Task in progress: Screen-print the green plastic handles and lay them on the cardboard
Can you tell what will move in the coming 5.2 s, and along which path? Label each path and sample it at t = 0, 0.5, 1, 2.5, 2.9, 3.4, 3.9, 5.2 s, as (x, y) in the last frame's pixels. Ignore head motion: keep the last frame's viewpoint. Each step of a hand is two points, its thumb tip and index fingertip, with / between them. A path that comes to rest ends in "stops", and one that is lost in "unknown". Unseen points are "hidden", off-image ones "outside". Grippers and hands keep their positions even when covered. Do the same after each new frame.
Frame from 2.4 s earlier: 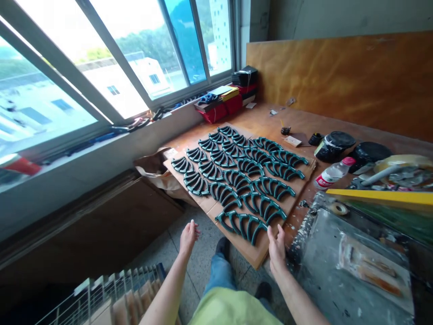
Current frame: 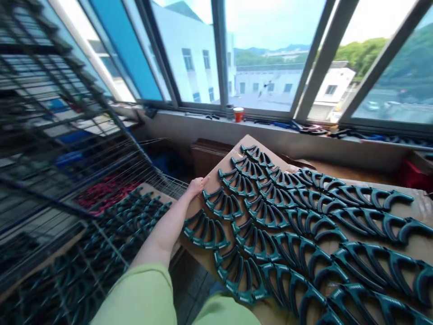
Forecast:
cardboard sheet with rows of green handles: (304, 239) (206, 232) (117, 272) (108, 273) (85, 267) (89, 270) stops
left hand: (208, 178)/(204, 188) (50, 276)/(53, 294) unknown

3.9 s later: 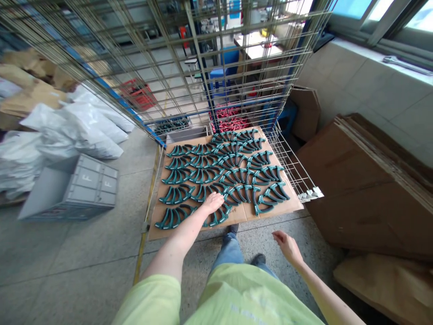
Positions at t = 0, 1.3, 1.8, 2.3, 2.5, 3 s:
hinged wire rack shelf: (206, 77) (206, 77) (189, 64) (201, 89) (209, 134) (216, 179)
left hand: (221, 204)/(222, 206) (240, 200)/(237, 198) (168, 7)/outside (166, 19)/(160, 27) (189, 128)/(183, 132) (221, 213)/(219, 216)
right hand: (275, 236)/(272, 237) (282, 242)/(283, 246) unknown

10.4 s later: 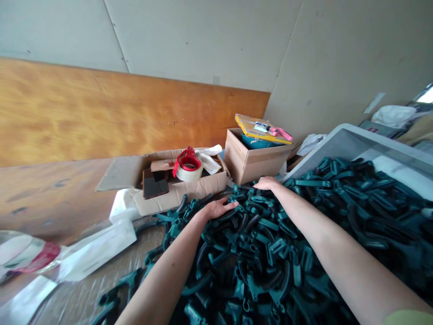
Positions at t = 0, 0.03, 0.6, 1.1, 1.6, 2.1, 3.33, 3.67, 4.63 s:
bunch of loose green plastic handles: (240, 252) (240, 250) (225, 285) (235, 244) (233, 251) (221, 305) outside (162, 305) outside

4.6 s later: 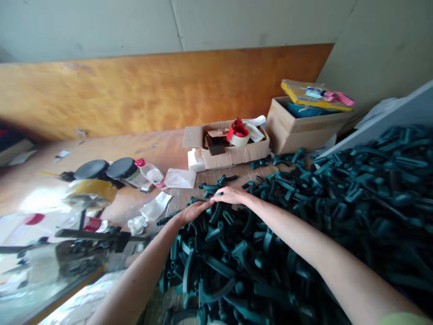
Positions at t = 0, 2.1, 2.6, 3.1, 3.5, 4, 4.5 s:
bunch of loose green plastic handles: (220, 248) (310, 255) (307, 265) (288, 253) (255, 255) (225, 271) (218, 293)
left hand: (214, 201)/(216, 207) (345, 212)/(330, 209) (339, 226)/(330, 216) (306, 233)/(301, 220) (264, 247)/(262, 222) (223, 272)/(219, 239) outside/(166, 306)
right hand: (212, 200)/(215, 198) outside/(361, 303) outside/(355, 292) (354, 320)/(334, 256) (291, 297)/(300, 242) (244, 303)/(246, 254) (254, 300)/(256, 276)

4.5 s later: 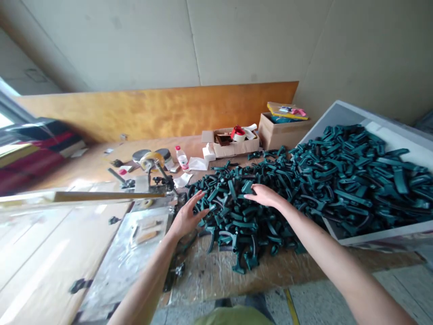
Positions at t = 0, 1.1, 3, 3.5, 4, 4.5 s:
bunch of loose green plastic handles: (227, 208) (199, 207) stops
taped flat cardboard sheet: (47, 253) outside outside stops
screen-printing frame with green mesh: (91, 199) (91, 199) (144, 252) (143, 252) (139, 253) (129, 204)
small ink-covered squeegee: hidden hidden (149, 206) (133, 235) (133, 221) hidden
green plastic handle: hidden (118, 239) hidden hidden hidden (85, 239)
left hand: (207, 210)/(205, 194) (47, 321)/(52, 324) (82, 260)/(97, 248) (80, 261)/(98, 252) (72, 261)/(90, 252) outside/(42, 214)
right hand: (245, 197)/(247, 194) (154, 235)/(149, 232) (149, 208)/(153, 206) (139, 234)/(135, 239) (132, 227)/(129, 223) unknown

